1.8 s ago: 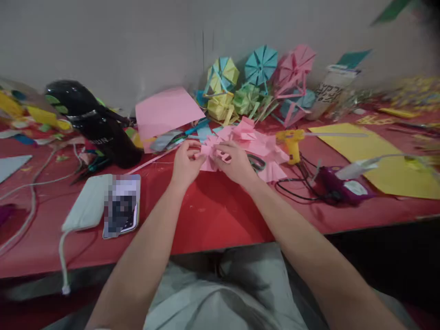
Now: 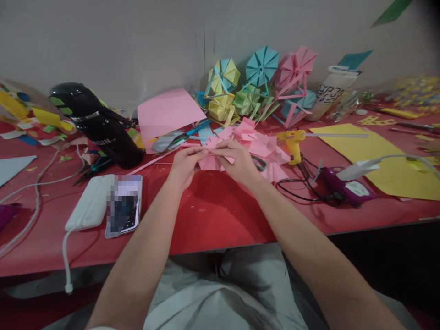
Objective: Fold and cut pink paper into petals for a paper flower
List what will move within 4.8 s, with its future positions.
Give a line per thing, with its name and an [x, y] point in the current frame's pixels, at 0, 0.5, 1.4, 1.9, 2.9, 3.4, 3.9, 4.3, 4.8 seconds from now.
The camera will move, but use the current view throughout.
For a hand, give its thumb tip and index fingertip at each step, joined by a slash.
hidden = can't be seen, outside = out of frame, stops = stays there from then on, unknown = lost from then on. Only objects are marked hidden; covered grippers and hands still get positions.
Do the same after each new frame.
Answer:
pink folded paper flower: [210, 159] [213, 154] [215, 151] [216, 152] [213, 155] [213, 154] [213, 159] [212, 168] [211, 168]
left hand: [210, 152]/[208, 149] [213, 154]/[207, 149] [210, 149]/[207, 149] [219, 153]/[215, 153] [212, 154]/[204, 147] [214, 156]/[208, 147] [207, 163]/[213, 162] [210, 175]/[216, 173] [206, 170]/[210, 170]
right hand: [218, 156]/[205, 155] [216, 145]/[224, 152] [220, 141]/[227, 148] [217, 144]/[221, 155] [212, 153]/[218, 151] [213, 153]/[219, 156] [219, 162]/[216, 163] [220, 175]/[215, 174] [218, 168]/[216, 170]

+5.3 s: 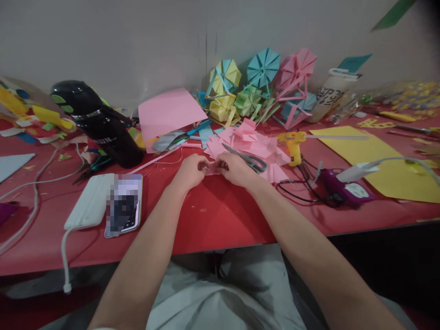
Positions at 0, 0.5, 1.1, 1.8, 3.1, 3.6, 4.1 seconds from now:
pink folded paper flower: [212, 169] [212, 168] [214, 162] [214, 161] [215, 161] [215, 160] [216, 153]
left hand: [203, 171]/[210, 169] [211, 174]/[213, 173] [206, 160]/[209, 164] [212, 160]/[212, 163] [213, 158]/[214, 159] [211, 157]/[211, 160] [214, 153]/[215, 153]
right hand: [220, 169]/[215, 170] [219, 176]/[213, 176] [220, 159]/[210, 159] [217, 158]/[215, 162] [214, 155]/[217, 161] [212, 155]/[215, 161] [216, 147]/[222, 162]

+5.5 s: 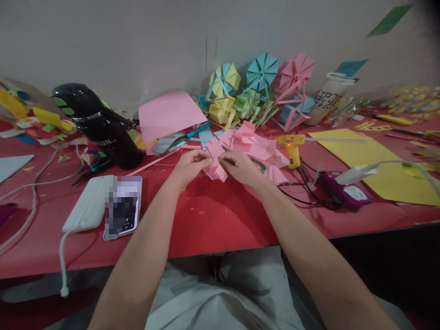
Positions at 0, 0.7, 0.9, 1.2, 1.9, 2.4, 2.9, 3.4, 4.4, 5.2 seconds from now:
pink folded paper flower: [215, 167] [219, 172] [220, 176] [220, 175] [220, 159] stops
left hand: [215, 161]/[211, 161] [215, 167]/[214, 168] [218, 171]/[216, 172] [219, 169]/[214, 173] [218, 159]/[217, 156] [214, 155]/[211, 153] [213, 157]/[214, 158] [213, 158]/[215, 158] [213, 157]/[209, 151] [214, 155]/[212, 152]
right hand: [219, 161]/[222, 168] [215, 159]/[229, 169] [215, 164]/[223, 172] [216, 163]/[220, 169] [221, 147]/[225, 157] [218, 156]/[221, 158] [215, 157]/[214, 156] [215, 156]/[215, 157] [215, 156]/[219, 158] [214, 159]/[215, 158]

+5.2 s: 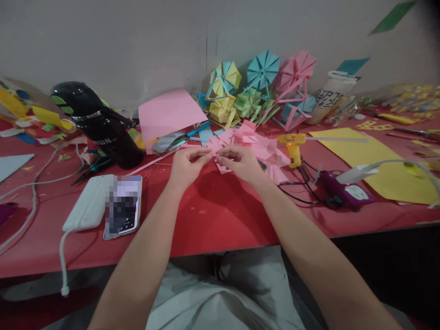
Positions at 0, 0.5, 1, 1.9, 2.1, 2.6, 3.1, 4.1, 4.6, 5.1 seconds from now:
pink folded paper flower: [218, 159] [214, 151] [215, 152] [215, 160] [216, 161] [217, 169] [219, 175] [220, 159] [217, 157] [215, 158]
left hand: [214, 155]/[213, 151] [211, 158]/[210, 142] [213, 160]/[215, 141] [208, 158]/[211, 154] [213, 154]/[208, 158] [215, 163]/[213, 170] [219, 169]/[217, 173] [218, 157]/[214, 153] [213, 157]/[213, 152] [209, 156]/[212, 157]
right hand: [214, 158]/[216, 158] [214, 156]/[223, 154] [215, 154]/[224, 162] [219, 158]/[218, 156] [218, 159]/[217, 158] [216, 162]/[216, 163] [216, 166]/[221, 172] [222, 148]/[223, 152] [215, 157]/[221, 161] [213, 158]/[218, 157]

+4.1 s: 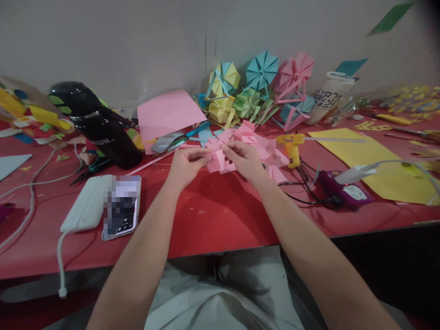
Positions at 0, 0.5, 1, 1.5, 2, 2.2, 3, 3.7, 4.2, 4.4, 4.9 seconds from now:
pink folded paper flower: [219, 159] [215, 158] [214, 159] [215, 161] [215, 161] [215, 161] [214, 160] [212, 167] [209, 165] [217, 155] [218, 155]
left hand: [217, 157]/[213, 153] [212, 158]/[212, 153] [208, 156]/[210, 157] [211, 157]/[213, 158] [213, 157]/[215, 157] [212, 156]/[213, 156] [212, 159]/[203, 151] [216, 160]/[214, 160] [210, 157]/[205, 157] [202, 150]/[199, 151] [176, 134]/[171, 127]
right hand: [221, 148]/[222, 152] [214, 157]/[220, 162] [211, 158]/[217, 157] [213, 158]/[214, 156] [213, 158]/[215, 160] [215, 156]/[215, 159] [216, 157]/[214, 158] [209, 165]/[214, 164] [214, 166]/[217, 168] [224, 155]/[226, 158] [216, 153]/[217, 158]

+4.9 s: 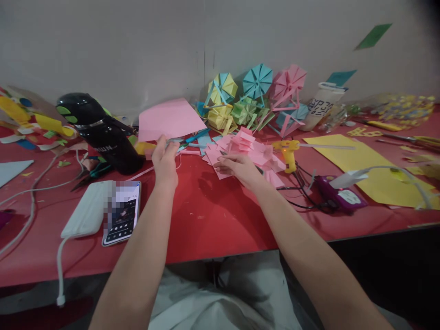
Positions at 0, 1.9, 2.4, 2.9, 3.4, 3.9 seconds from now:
large pink paper sheet: [170, 121] [217, 161] [202, 163] [208, 172] [216, 182] [215, 184]
left hand: [177, 141]/[172, 134] [179, 160]/[170, 138] [191, 144]/[190, 150] [201, 161]/[192, 138] [200, 158]/[195, 156] [195, 155]/[194, 154]
right hand: [216, 159]/[217, 163] [250, 139]/[250, 139] [207, 180]/[197, 161] [222, 149]/[219, 145] [219, 162]/[222, 155] [218, 164]/[222, 155]

